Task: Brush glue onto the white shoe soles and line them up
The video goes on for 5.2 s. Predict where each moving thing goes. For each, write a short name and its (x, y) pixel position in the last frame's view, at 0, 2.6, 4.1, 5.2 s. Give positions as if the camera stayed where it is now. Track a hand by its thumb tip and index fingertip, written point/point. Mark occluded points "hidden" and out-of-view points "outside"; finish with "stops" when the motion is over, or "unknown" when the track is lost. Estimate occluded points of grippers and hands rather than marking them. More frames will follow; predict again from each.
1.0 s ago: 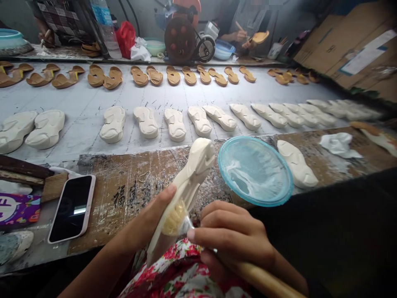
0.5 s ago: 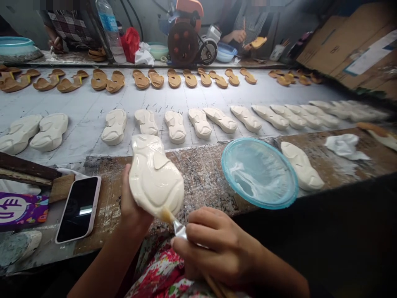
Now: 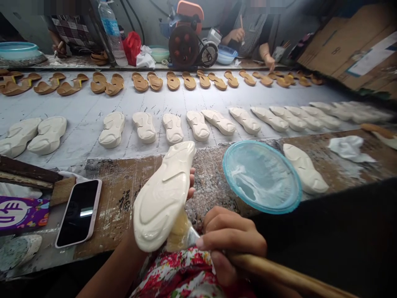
wooden-handled glue brush: (254, 265) (314, 170) (377, 199) (369, 202)
white shoe sole: (164, 195) (89, 134) stops
white shoe sole: (112, 129) (130, 129) (258, 189) (277, 167)
left hand: (168, 174)/(187, 171) (120, 130)/(125, 124) (231, 186)/(239, 190) (248, 171)/(263, 180)
right hand: (211, 247)/(199, 250) (280, 171)/(281, 182) (311, 179)/(312, 176) (308, 200)/(302, 192)

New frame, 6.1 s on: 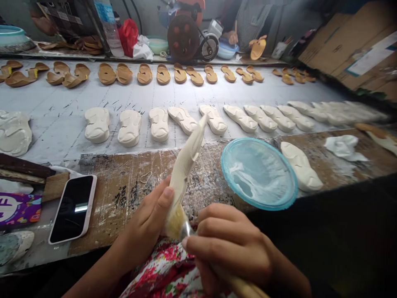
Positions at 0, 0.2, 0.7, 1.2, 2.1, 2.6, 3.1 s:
wooden-handled glue brush: (220, 272) (220, 267) (279, 175) (317, 179) (305, 232) (273, 244) (270, 243)
white shoe sole: (185, 174) (184, 182) (146, 199) (186, 202) (221, 182) (211, 188) (189, 177)
left hand: (177, 187)/(185, 178) (170, 176)/(186, 173) (159, 176)/(180, 182) (186, 180)/(203, 187) (220, 184)/(225, 175) (201, 163)/(212, 176) (184, 158)/(196, 149)
right hand: (189, 261)/(185, 250) (190, 259)/(188, 249) (255, 178)/(257, 185) (271, 174)/(262, 179) (254, 214)/(248, 208) (241, 233)/(230, 225) (243, 232)/(236, 227)

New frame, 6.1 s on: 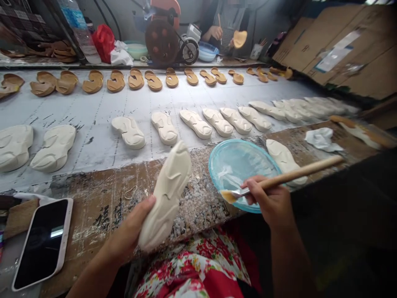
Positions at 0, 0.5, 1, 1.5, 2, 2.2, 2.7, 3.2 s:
wooden-handled glue brush: (282, 178) (287, 227) (298, 222) (261, 263) (287, 244) (291, 252) (301, 228) (275, 200)
white shoe sole: (165, 196) (179, 209) (187, 216) (194, 193) (200, 192) (212, 185) (210, 198) (219, 200)
left hand: (157, 196)/(169, 198) (168, 223)/(180, 204) (171, 210)/(184, 210) (178, 192)/(187, 199) (182, 190)/(198, 198) (194, 189)/(202, 200) (186, 191)/(202, 194) (191, 194)/(202, 195)
right hand: (246, 181)/(240, 188) (234, 197)/(226, 190) (245, 195)/(235, 198) (222, 266)/(206, 257) (234, 230)/(222, 229) (238, 237)/(227, 232) (252, 214)/(243, 202) (254, 182)/(252, 169)

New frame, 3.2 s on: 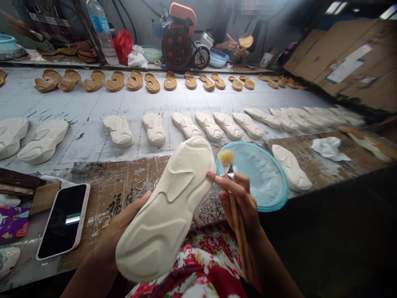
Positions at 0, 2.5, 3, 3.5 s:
wooden-handled glue brush: (236, 214) (304, 230) (279, 239) (266, 227)
white shoe sole: (167, 209) hidden (218, 183) hidden
right hand: (221, 192)/(216, 178) (272, 214)/(256, 213) (250, 228)/(235, 225) (254, 219)/(244, 220)

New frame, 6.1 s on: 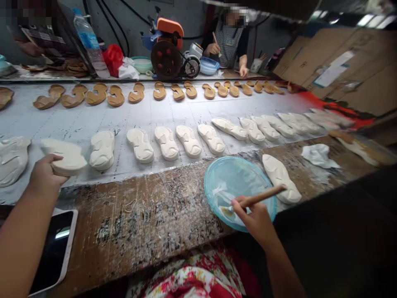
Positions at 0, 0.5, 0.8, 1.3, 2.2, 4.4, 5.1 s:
wooden-handled glue brush: (254, 199) (286, 227) (294, 238) (294, 253) (316, 261) (367, 228) (342, 250)
white shoe sole: (64, 156) (174, 205) (179, 224) (186, 223) (204, 204) (252, 210) (252, 195)
left hand: (67, 153)/(72, 146) (166, 209)/(176, 205) (175, 229)/(190, 229) (182, 231)/(196, 224) (190, 208)/(207, 215) (242, 197)/(241, 204) (232, 180)/(237, 183)
right hand: (231, 201)/(233, 210) (235, 201)/(226, 196) (238, 198)/(231, 192) (243, 214)/(236, 222) (244, 244)/(229, 243) (302, 203)/(295, 205) (301, 243)/(283, 237)

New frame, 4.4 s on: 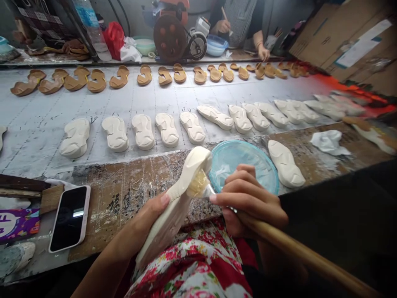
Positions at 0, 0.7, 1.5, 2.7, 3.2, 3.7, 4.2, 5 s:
wooden-handled glue brush: (273, 236) (246, 257) (284, 231) (257, 226) (275, 203) (308, 177) (302, 166) (345, 194)
white shoe sole: (175, 207) (184, 191) (174, 190) (184, 172) (106, 131) stops
white shoe sole: (115, 133) (115, 133) (115, 133) (115, 133) (115, 133) (145, 143) (180, 154) (234, 180)
left hand: (173, 192)/(187, 199) (175, 174)/(192, 176) (173, 164)/(191, 159) (161, 160)/(188, 154) unknown
right hand: (224, 203)/(216, 204) (205, 246)/(196, 237) (237, 222)/(225, 230) (218, 206)/(214, 207) (232, 196)/(229, 200) (269, 172)/(263, 177) (275, 168)/(270, 178) (295, 173)/(292, 172)

